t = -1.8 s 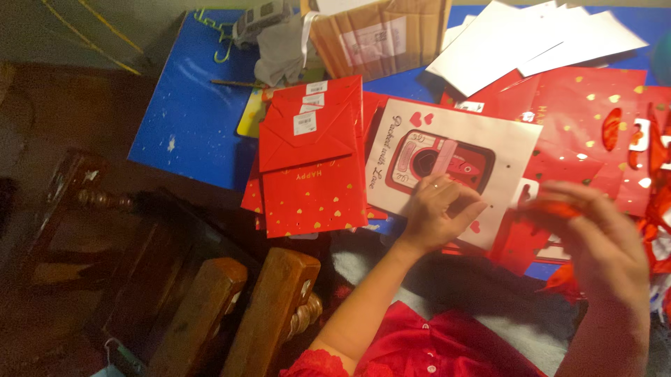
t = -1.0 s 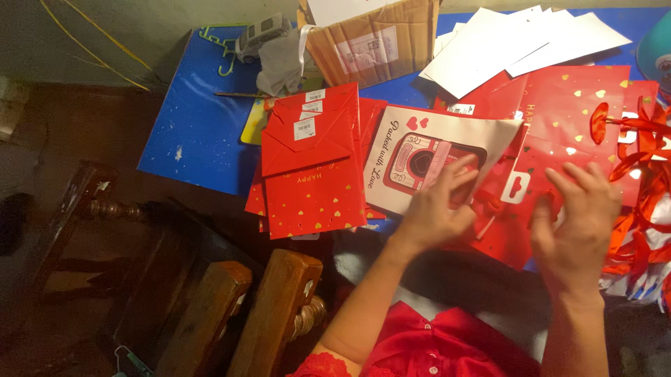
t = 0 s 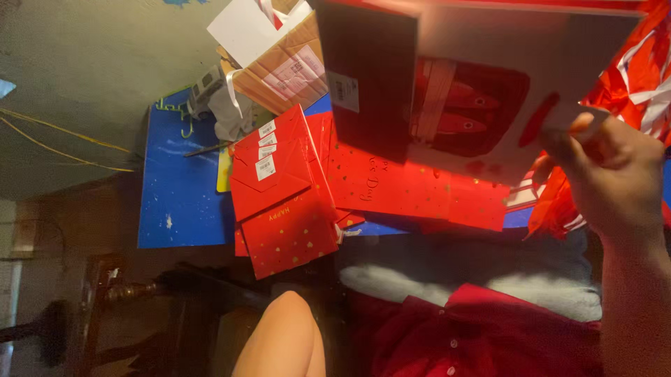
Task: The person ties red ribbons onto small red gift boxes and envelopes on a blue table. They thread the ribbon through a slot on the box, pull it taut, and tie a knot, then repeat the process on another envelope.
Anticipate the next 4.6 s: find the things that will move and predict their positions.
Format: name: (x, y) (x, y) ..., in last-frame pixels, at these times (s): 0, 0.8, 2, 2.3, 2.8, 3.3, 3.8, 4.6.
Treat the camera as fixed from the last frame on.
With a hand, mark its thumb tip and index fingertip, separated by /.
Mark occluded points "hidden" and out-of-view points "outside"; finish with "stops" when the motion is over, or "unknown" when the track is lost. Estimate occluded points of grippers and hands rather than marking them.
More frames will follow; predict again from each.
cream and red gift bag with white hang tag: (461, 89) (393, 126) (377, 110) (376, 99) (340, 99) (330, 96) (328, 96) (325, 92)
red ribbon handle: (538, 120) (443, 120) (417, 119) (405, 102) (372, 105) (360, 98) (355, 106) (344, 95)
left hand: outside (442, 368)/(466, 353) (415, 104)/(418, 107) (400, 93)/(403, 92) (365, 95)/(369, 94) (350, 87)/(354, 87) (345, 96)/(350, 95) (353, 80)/(355, 80)
right hand: (542, 135)/(545, 140) (476, 129)/(485, 98) (440, 104)/(441, 90) (452, 116)/(452, 101) (428, 134)/(432, 91) (476, 91)/(473, 74) (375, 93)/(370, 80) (379, 95)/(379, 87)

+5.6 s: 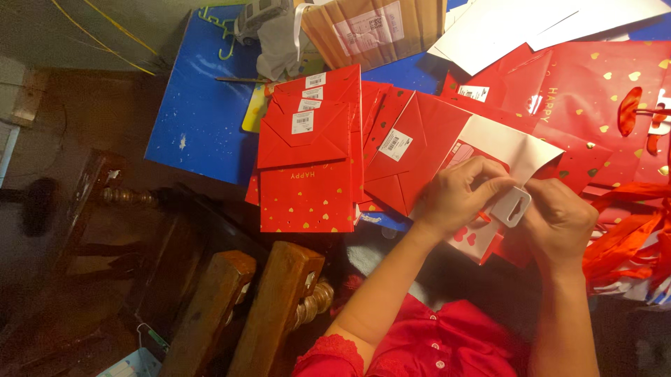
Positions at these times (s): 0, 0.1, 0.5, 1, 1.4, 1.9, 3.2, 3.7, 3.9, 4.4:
cream and red gift bag with white hang tag: (456, 171) (457, 168) (456, 167) (457, 166) (456, 163) (457, 161) (457, 155) stops
red ribbon handle: (484, 209) (484, 208) (491, 186) (487, 199) (483, 201) (483, 186) (469, 167) (469, 166) (470, 164) (471, 172)
left hand: (510, 182)/(503, 179) (508, 178)/(503, 175) (499, 162)/(492, 163) (508, 174)/(502, 171) (502, 165)/(496, 165) (489, 144)/(487, 147) (495, 145)/(490, 144) (507, 152)/(502, 152) (507, 150)/(503, 147) (512, 163)/(512, 157)
right hand: (521, 194)/(523, 189) (524, 189)/(525, 185) (519, 190)/(523, 184) (527, 188)/(521, 177) (535, 190)/(528, 179) (525, 183)/(527, 179) (533, 181)/(533, 177) (530, 177)/(529, 170) (528, 176)/(534, 172) (529, 178)/(536, 178)

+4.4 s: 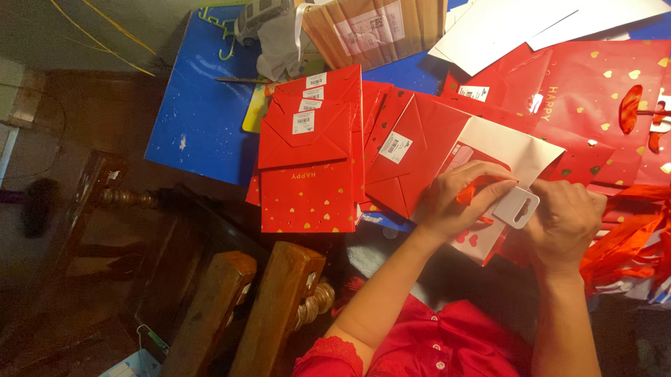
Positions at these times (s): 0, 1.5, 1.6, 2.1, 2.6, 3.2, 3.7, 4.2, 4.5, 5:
cream and red gift bag with white hang tag: (457, 172) (451, 161) (450, 160) (454, 158) (453, 160) (453, 159) (453, 157) (457, 158) stops
red ribbon handle: (468, 195) hidden hidden (500, 185) (497, 190) (493, 188) (494, 188) stops
left hand: (509, 187)/(509, 181) (497, 191)/(489, 186) (494, 192)/(489, 184) (493, 191)/(490, 184) (492, 199)/(493, 186) (483, 186)/(483, 182) (486, 190)/(487, 180) (486, 189)/(488, 179) (489, 191)/(490, 181) (492, 196)/(495, 182)
right hand: (526, 198)/(534, 199) (508, 206)/(519, 187) (505, 205)/(519, 186) (515, 194)/(522, 191) (527, 193)/(533, 197) (512, 199)/(521, 188) (516, 196)/(518, 195) (518, 200)/(529, 194) (530, 190)/(541, 192) (517, 202)/(524, 189)

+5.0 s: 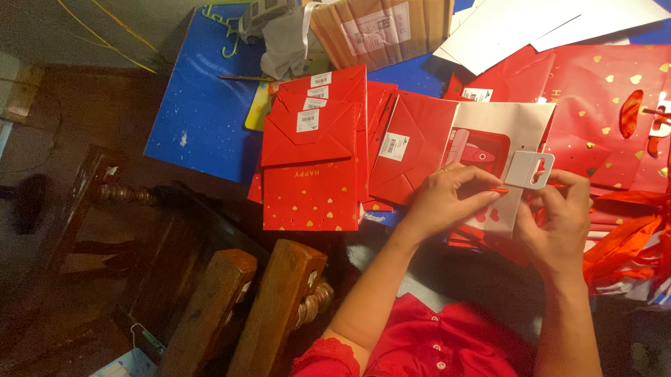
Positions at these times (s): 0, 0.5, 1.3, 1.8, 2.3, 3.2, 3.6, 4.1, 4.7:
left hand: (495, 197)/(498, 183) (495, 182)/(496, 177) (494, 195)/(499, 181) (497, 187)/(494, 180) (497, 191)/(502, 184) stops
right hand: (518, 204)/(525, 190) (519, 199)/(527, 199) (530, 192)/(534, 192) (536, 189)/(542, 195) (525, 196)/(531, 188) (526, 196)/(532, 190) (527, 192)/(534, 192) (538, 194)/(541, 201) (534, 192)/(540, 196)

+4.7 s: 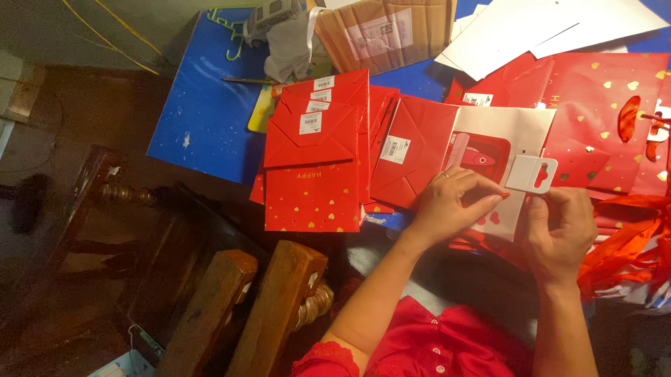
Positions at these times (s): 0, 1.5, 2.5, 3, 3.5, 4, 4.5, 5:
cream and red gift bag with white hang tag: (462, 164) (463, 157) (466, 153) (465, 149) stops
red ribbon handle: (505, 195) (511, 187) (511, 182) (509, 178) stops
left hand: (499, 202)/(502, 193) (500, 191)/(504, 184) (503, 188)/(505, 181) (503, 181)/(504, 176) stops
right hand: (534, 199)/(540, 203) (551, 194)/(551, 195) (530, 186)/(542, 174) (524, 186)/(531, 180) (524, 185)/(536, 173) (527, 184)/(535, 176) (522, 187)/(533, 169) (533, 179)/(541, 179)

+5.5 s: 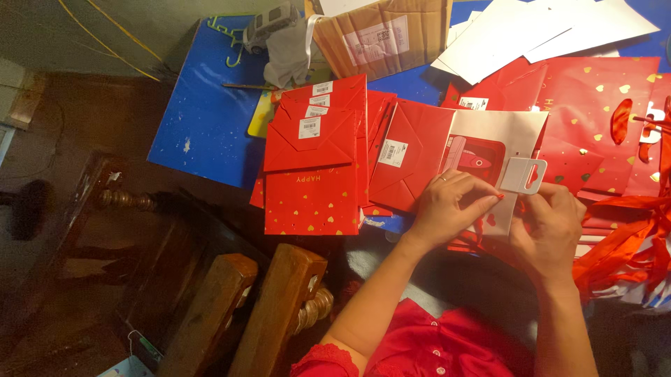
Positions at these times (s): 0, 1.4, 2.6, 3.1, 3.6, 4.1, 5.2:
cream and red gift bag with white hang tag: (457, 168) (460, 163) (459, 163) (457, 163) (454, 160) (448, 149) (442, 147)
red ribbon handle: (500, 196) (504, 193) (497, 192) (495, 191) (495, 189) (488, 181) (481, 174)
left hand: (495, 201)/(494, 195) (497, 199)/(499, 190) (498, 200)/(495, 189) (497, 197)/(494, 187) (493, 195)/(490, 185) (480, 184)/(478, 176) (472, 179)/(470, 174)
right hand: (514, 213)/(518, 195) (554, 196)/(558, 198) (558, 203)/(557, 205) (522, 200)/(547, 193) (543, 194)/(572, 191) (542, 190)/(557, 188) (511, 190)/(512, 184)

